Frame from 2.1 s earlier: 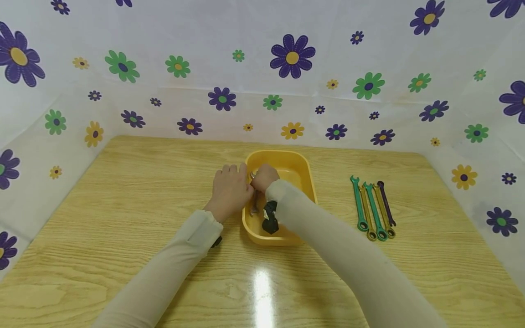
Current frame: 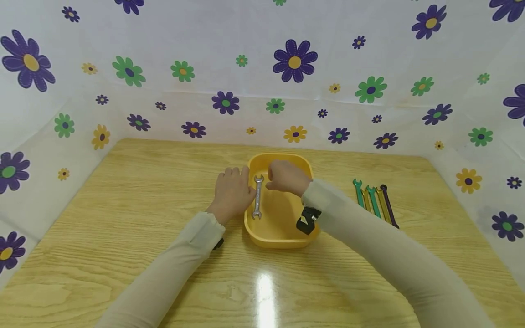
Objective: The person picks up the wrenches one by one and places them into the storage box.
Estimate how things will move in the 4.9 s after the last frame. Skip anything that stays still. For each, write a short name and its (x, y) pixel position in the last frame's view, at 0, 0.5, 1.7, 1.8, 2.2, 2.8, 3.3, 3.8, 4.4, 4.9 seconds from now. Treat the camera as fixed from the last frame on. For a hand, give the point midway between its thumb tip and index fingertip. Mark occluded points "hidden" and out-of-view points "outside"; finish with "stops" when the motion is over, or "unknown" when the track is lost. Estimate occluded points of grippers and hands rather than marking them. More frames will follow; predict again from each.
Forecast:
right hand: (263, 185) (264, 178) (312, 169) (320, 169) (344, 174) (364, 180) (372, 189) (373, 193) (371, 198) (372, 199)

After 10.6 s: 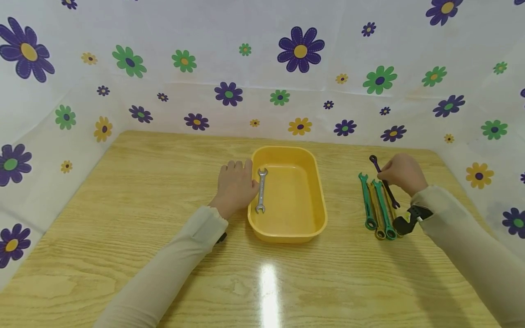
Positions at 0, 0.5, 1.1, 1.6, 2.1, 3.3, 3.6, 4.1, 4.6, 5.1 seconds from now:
dark purple wrench: (384, 181) (368, 177) (351, 172) (330, 167) (311, 165) (284, 180) (280, 183) (277, 184) (274, 188) (274, 189)
right hand: (366, 180) (350, 176) (333, 170) (313, 163) (296, 161) (273, 177) (269, 178) (267, 177) stops

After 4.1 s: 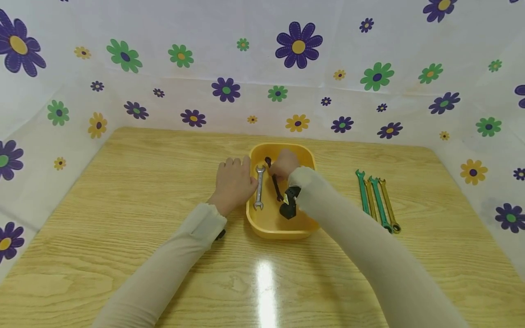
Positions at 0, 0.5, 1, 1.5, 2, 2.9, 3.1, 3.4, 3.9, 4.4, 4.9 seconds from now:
right hand: (264, 173) (263, 176) (264, 176) (261, 175) (259, 174) (261, 178) (262, 180) (263, 181) (262, 178) (265, 174) (275, 173)

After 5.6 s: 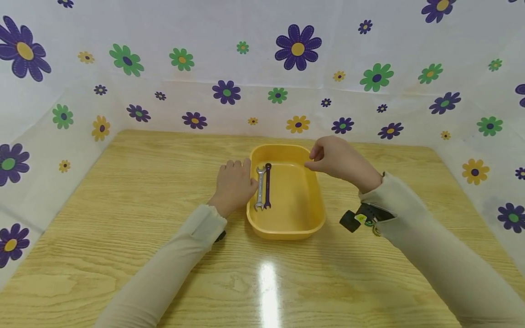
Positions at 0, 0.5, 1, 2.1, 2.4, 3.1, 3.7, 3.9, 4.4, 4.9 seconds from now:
right hand: (299, 165) (331, 161) (355, 165) (371, 172) (371, 176) (374, 184) (373, 186) (373, 186) (374, 188) (377, 191)

